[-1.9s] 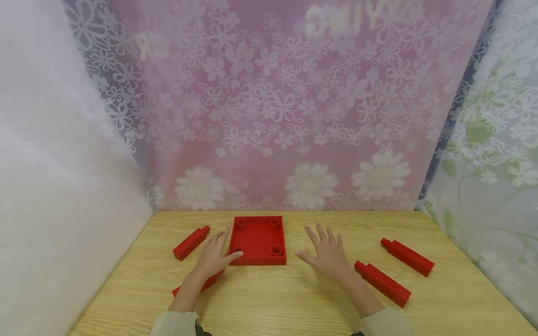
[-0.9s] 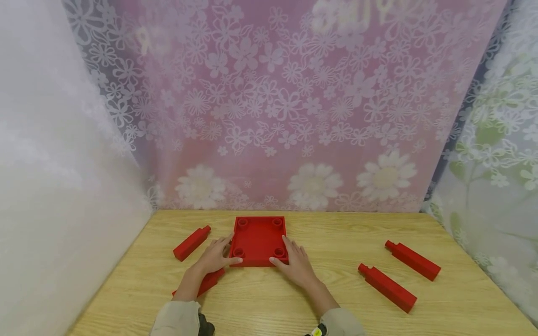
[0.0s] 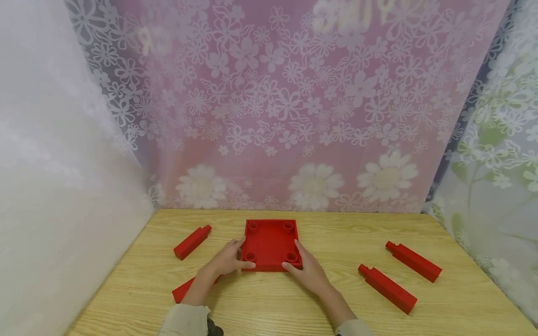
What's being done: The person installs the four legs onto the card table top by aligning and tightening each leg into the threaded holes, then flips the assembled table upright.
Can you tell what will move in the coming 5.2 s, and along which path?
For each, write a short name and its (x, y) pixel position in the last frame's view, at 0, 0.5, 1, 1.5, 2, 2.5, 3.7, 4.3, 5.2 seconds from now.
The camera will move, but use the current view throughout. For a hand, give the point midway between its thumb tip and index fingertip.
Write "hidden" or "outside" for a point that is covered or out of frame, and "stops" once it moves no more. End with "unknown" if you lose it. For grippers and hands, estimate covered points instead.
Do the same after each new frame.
red square table top: (272, 245) (277, 248) (281, 251) (283, 255) (286, 260) (288, 263) (295, 271) (297, 274) (297, 274)
left hand: (256, 249) (262, 253) (267, 256) (270, 260) (272, 264) (273, 267) (278, 275) (280, 278) (253, 267)
right hand: (295, 251) (301, 253) (306, 257) (309, 261) unknown

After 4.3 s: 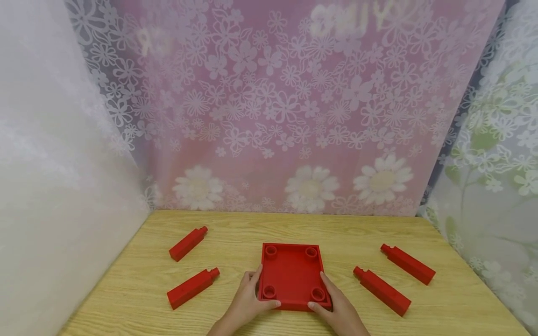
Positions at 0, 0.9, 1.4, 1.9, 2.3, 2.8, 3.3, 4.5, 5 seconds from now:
red table leg: (192, 287) (192, 287) (193, 286) (194, 286) (195, 285) (196, 281) (209, 274) (240, 245) (247, 240)
left hand: (276, 279) (249, 268) (205, 279) (200, 285) (199, 284) (201, 280) (214, 272) (241, 242) (249, 232)

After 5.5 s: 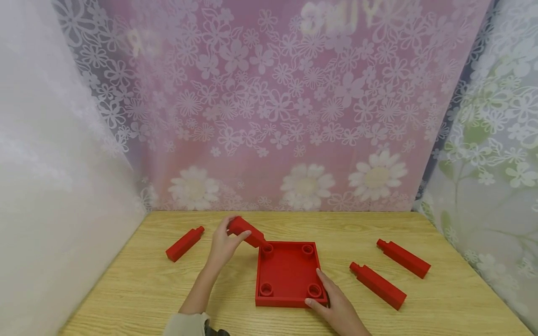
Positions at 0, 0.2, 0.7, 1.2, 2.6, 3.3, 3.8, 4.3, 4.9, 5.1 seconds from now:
red table leg: (249, 232) (251, 233) (257, 232) (262, 233) (267, 235) stops
left hand: (252, 223) (257, 222) (264, 221) (271, 223) (276, 218) stops

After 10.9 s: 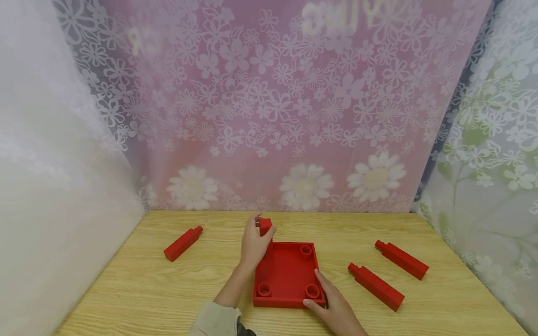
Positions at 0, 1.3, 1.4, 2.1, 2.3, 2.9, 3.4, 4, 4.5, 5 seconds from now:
left hand: (274, 218) (273, 219) (273, 220) (274, 223) (274, 222) (273, 222) (247, 216) (193, 229) (184, 244) (178, 248)

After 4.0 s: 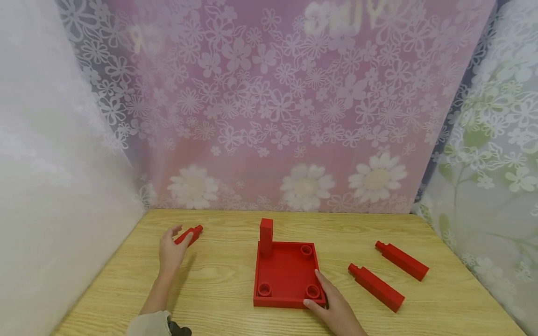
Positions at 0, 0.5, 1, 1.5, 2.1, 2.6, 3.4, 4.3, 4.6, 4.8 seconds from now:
red table leg: (184, 240) (184, 241) (182, 242) (183, 242) (186, 243) (198, 238) (215, 232) (230, 223) (240, 222) (246, 223)
left hand: (194, 229) (184, 243) (179, 247) (182, 247) (185, 248) (197, 242) (212, 237) (227, 227) (235, 227) (241, 227)

